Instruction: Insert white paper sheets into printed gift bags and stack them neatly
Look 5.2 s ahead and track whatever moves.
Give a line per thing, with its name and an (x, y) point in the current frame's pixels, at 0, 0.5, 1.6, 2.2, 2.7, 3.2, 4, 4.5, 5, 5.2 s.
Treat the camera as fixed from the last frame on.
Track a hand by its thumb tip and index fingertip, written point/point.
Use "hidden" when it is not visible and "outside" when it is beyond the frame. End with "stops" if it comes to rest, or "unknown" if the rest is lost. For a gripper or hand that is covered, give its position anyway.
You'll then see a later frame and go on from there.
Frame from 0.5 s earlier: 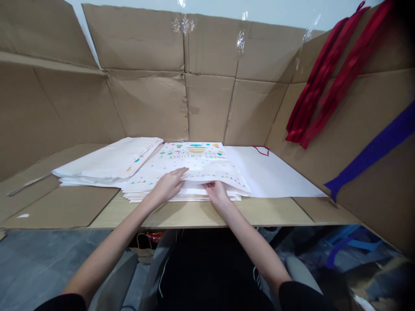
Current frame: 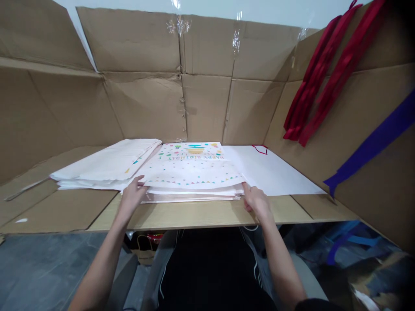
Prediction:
printed birthday gift bag: (192, 165) (192, 165) (188, 167) (187, 167) (185, 168) stops
printed birthday gift bag: (112, 161) (112, 161) (112, 161) (112, 161) (112, 161) (112, 161) (110, 160) (111, 159) (112, 150) (117, 143)
left hand: (144, 187)/(143, 177) (144, 185)/(142, 174) (138, 190)/(136, 177) (134, 189)/(138, 181) (131, 186)/(135, 183) (137, 184)/(131, 182) (134, 165)/(134, 165) (120, 160)/(122, 159) (111, 139)/(112, 141) (115, 129)/(116, 132)
right hand: (242, 182)/(244, 197) (244, 184)/(243, 175) (240, 187)/(237, 174) (232, 187)/(228, 177) (223, 184)/(225, 176) (223, 187)/(222, 181) (230, 181)/(227, 181) (229, 182)/(226, 182) stops

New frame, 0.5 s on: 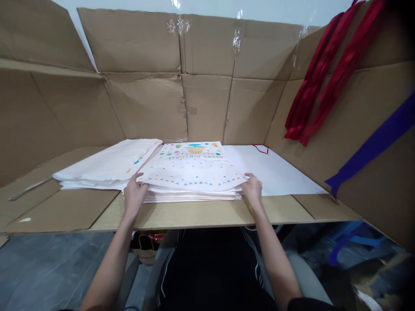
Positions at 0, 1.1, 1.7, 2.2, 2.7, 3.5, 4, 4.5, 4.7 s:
printed birthday gift bag: (193, 165) (189, 167) (188, 167) (185, 168) stops
printed birthday gift bag: (113, 161) (113, 161) (113, 161) (113, 161) (113, 161) (111, 160) (112, 159) (113, 150) (118, 143)
left hand: (145, 185)/(143, 174) (139, 190)/(137, 177) (135, 189)/(139, 181) (132, 185)/(136, 183) (138, 184)/(132, 182) (135, 165)/(135, 165) (121, 160)/(123, 159) (112, 139)/(113, 141) (116, 130)/(117, 133)
right hand: (245, 184)/(244, 175) (241, 187)/(238, 174) (232, 186)/(228, 177) (224, 184)/(225, 176) (224, 186)/(223, 180) (231, 181)/(228, 181) (230, 182)/(227, 182) stops

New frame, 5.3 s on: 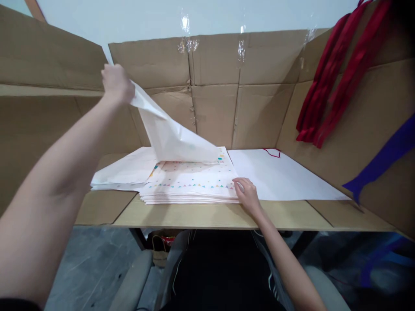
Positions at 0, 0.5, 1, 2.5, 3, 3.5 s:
printed birthday gift bag: (170, 134) (183, 150) (208, 151) (197, 163) (199, 169) (196, 169)
left hand: (130, 83)/(121, 86) (172, 112)/(174, 113) (193, 124)/(197, 132) (225, 199)/(222, 187) (207, 194)/(206, 191) (203, 186)/(205, 187)
right hand: (236, 184)/(231, 182) (200, 152)/(199, 135) (237, 164)/(239, 166) (192, 179)/(198, 177) (191, 179)/(195, 174) (227, 163)/(223, 163)

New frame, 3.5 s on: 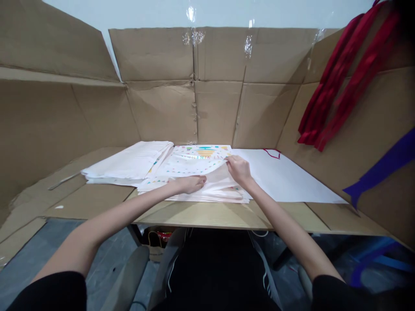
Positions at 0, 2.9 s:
printed birthday gift bag: (196, 167) (147, 167)
left hand: (203, 184)/(205, 186) (181, 180)/(182, 174)
right hand: (229, 162)/(224, 162) (202, 180)/(199, 176)

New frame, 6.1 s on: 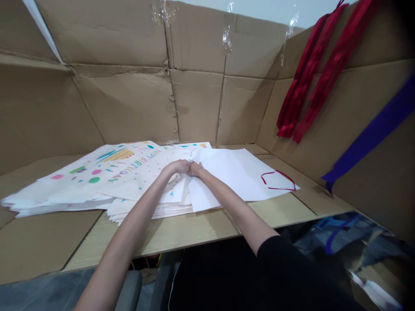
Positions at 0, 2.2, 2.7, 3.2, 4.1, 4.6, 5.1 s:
white paper sheet: (237, 175) (232, 166) (235, 179) (240, 180) (239, 182) (233, 180) (227, 180)
right hand: (185, 170)/(184, 166) (278, 177)/(271, 172) (237, 187)/(233, 175) (187, 194)/(185, 196) (181, 221)/(176, 208) (230, 180)/(228, 180) (259, 180)/(265, 176)

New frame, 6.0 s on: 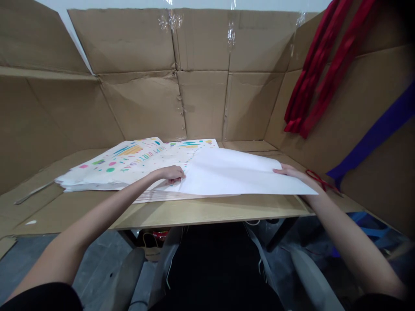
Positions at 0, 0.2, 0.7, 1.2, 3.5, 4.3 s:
printed birthday gift bag: (133, 162) (134, 161) (135, 161) (134, 162) hidden (155, 166)
white paper sheet: (237, 173) (237, 174) (229, 173) (226, 173) (229, 170) (224, 177)
right hand: (274, 172)/(270, 167) (270, 173)/(266, 167) (260, 175)/(257, 169) (254, 175)/(251, 167) (252, 164)/(251, 159) (243, 170)/(241, 165)

